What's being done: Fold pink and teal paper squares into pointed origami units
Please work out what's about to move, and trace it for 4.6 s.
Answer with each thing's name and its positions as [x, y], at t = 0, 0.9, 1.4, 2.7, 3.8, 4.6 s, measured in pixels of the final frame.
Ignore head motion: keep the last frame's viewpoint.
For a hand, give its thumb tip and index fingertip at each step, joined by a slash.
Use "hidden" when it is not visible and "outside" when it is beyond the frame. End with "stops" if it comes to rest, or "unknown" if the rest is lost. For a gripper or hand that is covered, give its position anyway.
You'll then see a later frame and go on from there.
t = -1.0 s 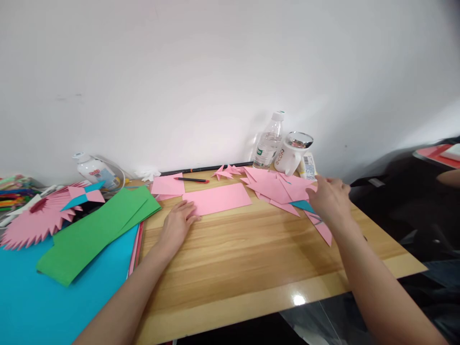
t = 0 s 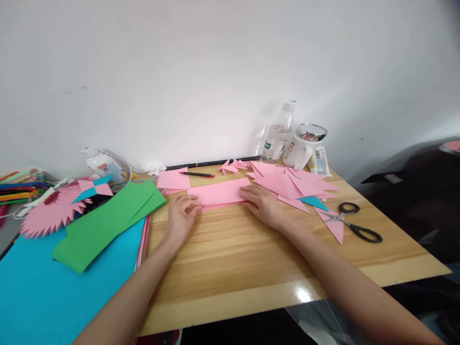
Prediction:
pink rectangular paper sheet: [219, 193] [244, 235] [245, 226] [246, 231] [252, 237] [252, 237]
left hand: [219, 204]/[221, 208] [238, 262]/[241, 254] [232, 240]/[233, 243] [237, 263]/[247, 243] [235, 251]/[255, 242] [237, 232]/[235, 210]
right hand: [265, 201]/[257, 195] [242, 263]/[248, 259] [242, 238]/[250, 241] [251, 223]/[253, 227] [258, 225]/[252, 226] [254, 231]/[236, 226]

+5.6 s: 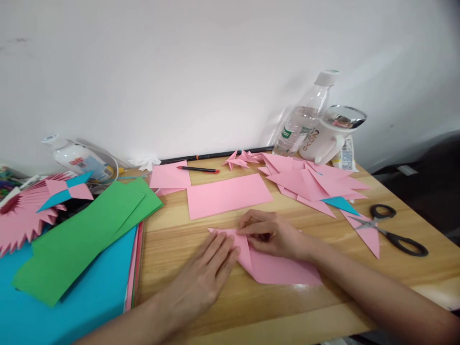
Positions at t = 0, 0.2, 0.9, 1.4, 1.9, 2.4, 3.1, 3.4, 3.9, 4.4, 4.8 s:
pink rectangular paper sheet: [270, 257] [270, 257] [271, 255] [271, 256] [271, 255] [266, 244] stops
left hand: [239, 267]/[259, 250] [240, 267]/[257, 250] [244, 276]/[258, 250] [246, 277]/[257, 250] [249, 274]/[260, 248] [257, 278]/[260, 248] stops
right hand: [268, 239]/[255, 238] [268, 238]/[255, 238] [271, 244]/[261, 246] [270, 241]/[261, 245] [271, 239]/[257, 240] [271, 237]/[262, 236] [272, 236]/[262, 237] [272, 236]/[264, 239] [273, 234]/[263, 236] stops

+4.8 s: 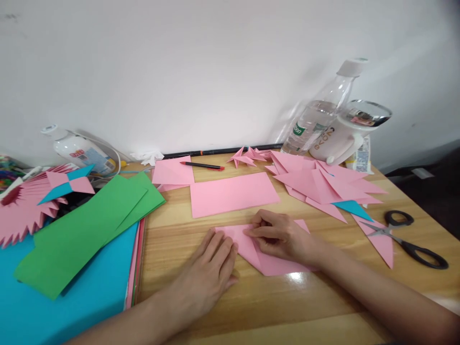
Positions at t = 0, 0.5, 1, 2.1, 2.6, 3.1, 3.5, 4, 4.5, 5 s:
left hand: [260, 277]/[256, 247] [260, 277]/[256, 245] [260, 276]/[257, 245] [257, 276]/[256, 245] [256, 276]/[256, 244] [257, 276]/[253, 240] [258, 275]/[251, 240] [258, 289]/[251, 242] outside/[273, 260] outside/[266, 257]
right hand: [277, 235]/[265, 237] [277, 235]/[264, 236] [277, 235]/[264, 236] [277, 234]/[265, 236] [277, 233]/[264, 236] [277, 234]/[264, 234] [277, 234]/[264, 234] [277, 234]/[264, 235] [266, 244]/[262, 247] [244, 237]/[246, 243]

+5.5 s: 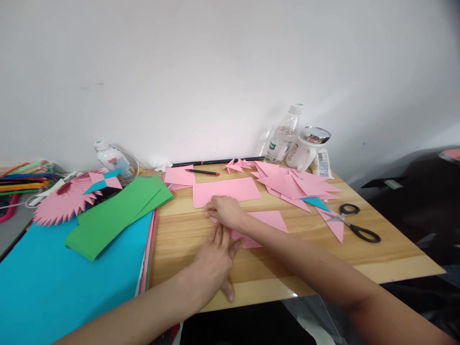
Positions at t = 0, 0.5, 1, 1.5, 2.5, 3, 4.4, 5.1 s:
pink rectangular paper sheet: [253, 229] [252, 226] [240, 232] [241, 232] [240, 228] [235, 222] [233, 215] [234, 216]
left hand: [250, 308]/[260, 237] [250, 308]/[262, 242] [246, 296]/[255, 255] [246, 284]/[253, 248] [257, 215]/[253, 210] [239, 215]/[255, 206] [252, 223]/[264, 219] [256, 227]/[267, 216]
right hand: [227, 213]/[228, 217] [299, 204]/[289, 203] [305, 228]/[289, 220] [291, 220]/[283, 207] [280, 220]/[273, 209] [274, 230]/[272, 228] [276, 219]/[270, 221] [277, 223]/[270, 216]

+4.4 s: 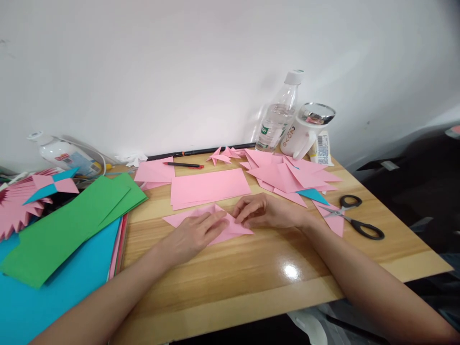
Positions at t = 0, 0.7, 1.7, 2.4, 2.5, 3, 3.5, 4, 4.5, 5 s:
left hand: [235, 230]/[250, 224] [239, 235]/[253, 221] [238, 237]/[253, 235] [240, 238]/[249, 234] [240, 238]/[249, 236] stops
right hand: [262, 227]/[255, 229] [264, 230]/[256, 222] [265, 229]/[259, 228] [263, 235]/[257, 233] [264, 235]/[257, 233] [263, 236]/[257, 233] [263, 237]/[256, 233] [263, 238]/[256, 234] [263, 237]/[256, 235] [264, 237]/[259, 238]

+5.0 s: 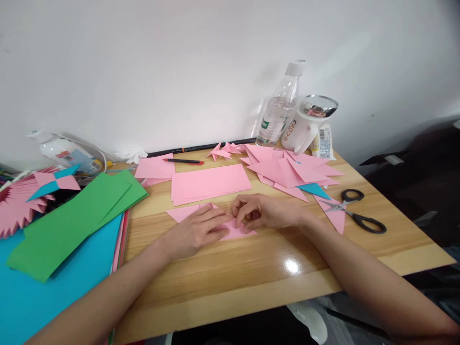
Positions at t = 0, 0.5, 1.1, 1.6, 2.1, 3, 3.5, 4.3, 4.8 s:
pink rectangular paper sheet: [213, 222] [213, 222] [212, 222] [212, 221] [213, 221] [213, 220] [212, 221] [202, 223] [202, 223]
left hand: [241, 235]/[248, 233] [241, 235]/[248, 233] [241, 238]/[249, 235] [239, 240]/[250, 235] [238, 241]/[250, 237] [241, 239]/[251, 236] [242, 243]/[247, 241] [263, 269]/[253, 235] [264, 272]/[252, 236]
right hand: [263, 231]/[259, 232] [264, 232]/[259, 232] [269, 231]/[267, 233] [273, 228]/[269, 232] [273, 230]/[269, 232] [273, 230]/[269, 232] [277, 229]/[271, 235] [254, 230]/[255, 236] [251, 227]/[254, 230]

